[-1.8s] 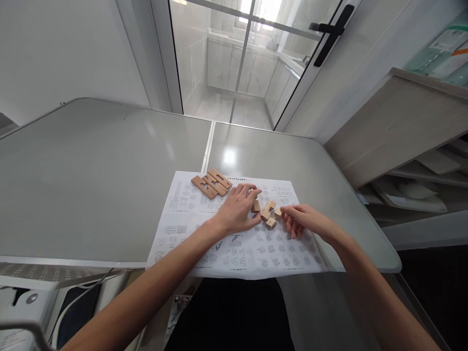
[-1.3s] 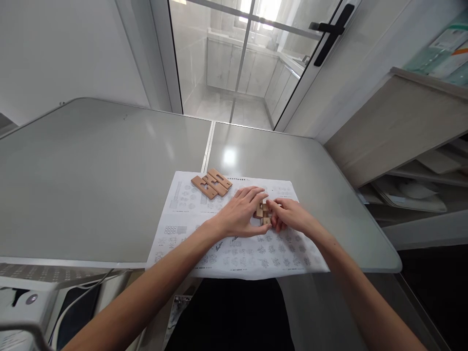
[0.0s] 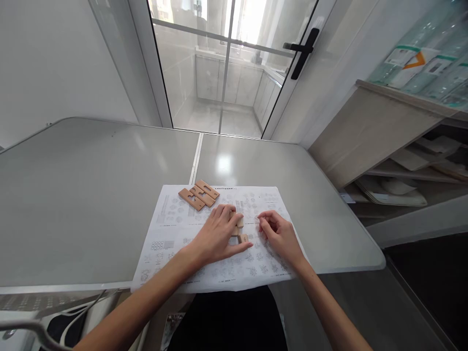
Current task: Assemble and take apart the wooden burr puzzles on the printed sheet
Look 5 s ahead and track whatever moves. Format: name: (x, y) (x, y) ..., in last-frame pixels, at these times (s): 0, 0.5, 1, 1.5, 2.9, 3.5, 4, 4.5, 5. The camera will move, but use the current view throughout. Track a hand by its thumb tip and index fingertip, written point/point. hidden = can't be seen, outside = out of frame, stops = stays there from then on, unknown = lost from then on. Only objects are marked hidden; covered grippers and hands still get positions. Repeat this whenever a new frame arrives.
light wooden notched block marked 1: hidden (176, 241) (170, 220) stops
light wooden notched block marked 2: (238, 225) (182, 234) (176, 214) stops
light wooden notched block marked 3: (244, 238) (190, 226) (184, 209) stops
left hand: (252, 246)/(245, 222) (197, 236)/(185, 219) (190, 222)/(173, 196) (159, 220)/(152, 213) (162, 227)/(157, 225) (163, 227)/(159, 225) stops

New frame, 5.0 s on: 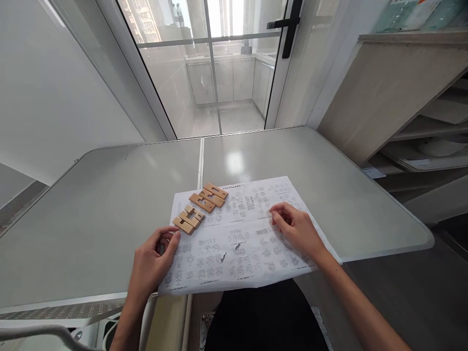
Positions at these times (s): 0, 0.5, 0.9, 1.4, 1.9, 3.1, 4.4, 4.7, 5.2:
light wooden notched block marked 1: (184, 226) (184, 226) (184, 226) (184, 226) (184, 226) (186, 223) (269, 233) (264, 233) (247, 222)
light wooden notched block marked 2: (189, 219) (189, 219) (189, 219) (189, 219) (189, 219) (190, 218) (273, 232) stops
light wooden notched block marked 3: (195, 214) (195, 214) (195, 214) (195, 214) (195, 214) (197, 212) (284, 230) (284, 230) (291, 220)
left hand: (180, 234)/(177, 231) (181, 234)/(177, 232) (180, 234)/(177, 231) (181, 234)/(178, 232) (181, 234)/(178, 232) (205, 217)/(190, 201) (287, 247)/(280, 210) (274, 245)/(265, 219) (234, 208)/(262, 213)
right hand: (274, 212)/(271, 216) (273, 213)/(271, 217) (273, 212)/(271, 216) (273, 214)/(271, 217) (273, 214)/(271, 217) (274, 213)/(269, 216) (304, 241)/(292, 232) (293, 243)/(282, 230) (294, 237)/(295, 230)

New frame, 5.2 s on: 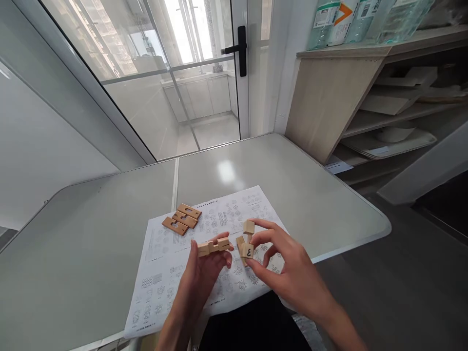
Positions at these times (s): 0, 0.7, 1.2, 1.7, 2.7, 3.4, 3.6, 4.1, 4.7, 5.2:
light wooden notched block marked 1: (214, 247) (220, 255) (217, 253) (214, 252) (210, 261) (215, 260) (215, 258) (221, 259) (216, 263) (199, 263)
light wooden notched block marked 2: (241, 249) (241, 249) (241, 249) (241, 249) (240, 239) (231, 247) (232, 245) (241, 247) (238, 254) (241, 250)
light wooden notched block marked 3: (249, 240) (226, 261) (218, 257) (212, 253) (210, 256) (215, 252) (216, 250) (216, 257) (214, 256) (196, 254)
left hand: (195, 236)/(230, 234) (216, 247)/(235, 251) (228, 255)/(246, 260) (198, 240)/(228, 241) (222, 258)/(230, 265) (218, 258)/(221, 247) (215, 261)/(218, 246) (217, 264)/(208, 245) (212, 265)/(222, 271) (195, 256)/(199, 270)
right hand: (251, 258)/(251, 250) (238, 273)/(217, 242) (243, 274)/(214, 248) (249, 266)/(240, 238) (239, 249)/(239, 247) (239, 248)/(223, 252) (239, 251)/(224, 250) (241, 258)/(232, 253) (239, 266)/(231, 260) (239, 266)/(235, 254)

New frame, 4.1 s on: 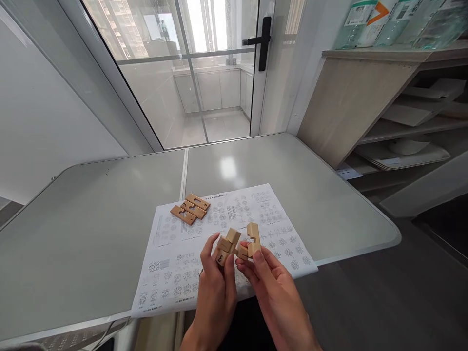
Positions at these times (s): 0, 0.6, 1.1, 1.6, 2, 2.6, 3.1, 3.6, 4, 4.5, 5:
light wooden notched block marked 1: (233, 249) (231, 251) (215, 249) (218, 265) (215, 270) (216, 264) (219, 269) (237, 247) (269, 203) (266, 199) (267, 198)
light wooden notched block marked 2: (254, 239) (251, 245) (255, 242) (216, 248) (211, 254) (207, 253) (210, 257) (231, 243) (266, 199) (264, 196) (264, 195)
light wooden notched block marked 3: (228, 247) (229, 244) (213, 240) (225, 253) (216, 256) (202, 259) (216, 257) (230, 249) (265, 203) (263, 200) (270, 196)
left hand: (228, 253)/(219, 234) (225, 254)/(233, 261) (208, 243)/(209, 258) (203, 249)/(211, 263) (196, 253)/(216, 255) (220, 274)/(218, 248) (229, 283)/(220, 241) (235, 281)/(217, 232) (227, 274)/(225, 244) (227, 273)/(230, 255) (213, 259)/(214, 247)
right hand: (256, 250)/(243, 244) (253, 256)/(242, 251) (253, 257)/(247, 246) (226, 261)/(223, 252) (218, 263)/(218, 262) (216, 267)/(213, 260) (216, 257)/(212, 253) (237, 237)/(240, 250) (270, 198)/(274, 206) (270, 192)/(272, 203) (248, 228)/(252, 233)

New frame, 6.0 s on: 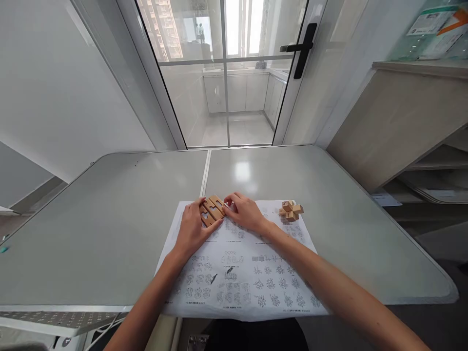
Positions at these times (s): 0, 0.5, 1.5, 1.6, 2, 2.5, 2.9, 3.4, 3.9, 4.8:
flat brown notched slat: (206, 216) (204, 219) (180, 234) stops
flat brown notched slat: (213, 210) (214, 212) (213, 214) (213, 214) (215, 205) (221, 197) (215, 207) (216, 208) (218, 210) (214, 208)
flat brown slat with closed slot: (219, 205) (219, 205) (228, 200) (227, 196) (217, 211) (210, 208) (207, 200) (209, 202) (214, 204) (217, 206)
left hand: (220, 220)/(207, 199) (220, 223)/(208, 200) (220, 225)/(207, 200) (219, 224)/(206, 199) (222, 227)/(210, 205) (203, 210)/(209, 212) (203, 209)/(209, 202) (206, 212)/(211, 202) (210, 214)/(215, 202) (214, 219)/(217, 201)
right hand: (224, 207)/(225, 205) (225, 208)/(222, 205) (231, 201)/(232, 207) (230, 200)/(227, 205) (220, 213)/(222, 220) (225, 207)/(225, 205) (218, 216)/(220, 213) (220, 217)/(222, 217) (222, 220)/(224, 220) (222, 212)/(222, 223)

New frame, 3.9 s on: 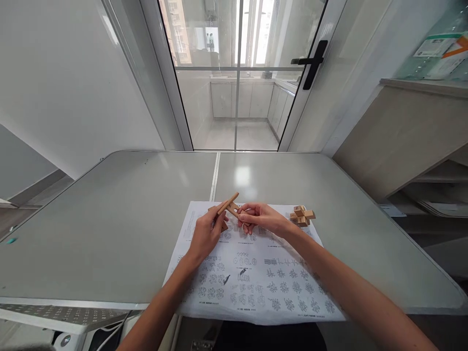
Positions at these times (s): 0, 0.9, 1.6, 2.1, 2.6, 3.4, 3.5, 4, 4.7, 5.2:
flat brown notched slat: (215, 223) (215, 223) (215, 223) (220, 219) (209, 209) (239, 209) (238, 210) (241, 213) (229, 219) (228, 220)
flat brown notched slat: (233, 209) (230, 206) (231, 203) (236, 196) (234, 198) (224, 220) stops
flat brown slat with closed slot: (227, 203) (231, 205) (237, 209) (242, 200) (242, 200) (240, 213) (238, 214) (237, 216) (237, 219) (234, 219)
left hand: (225, 212)/(229, 201) (229, 217)/(232, 200) (233, 222)/(239, 205) (233, 227)/(219, 197) (223, 214)/(202, 190) (242, 232)/(240, 181) (240, 233)/(242, 184) (239, 233)/(238, 188) (240, 237)/(236, 201) (238, 236)/(232, 202)
right hand: (238, 217)/(238, 218) (240, 210)/(238, 221) (238, 212)/(239, 223) (241, 204)/(239, 209) (243, 204)/(242, 209) (238, 221)/(239, 227) (237, 221)/(237, 227) (238, 220)/(237, 224) (237, 222)/(239, 228) (237, 222)/(241, 228)

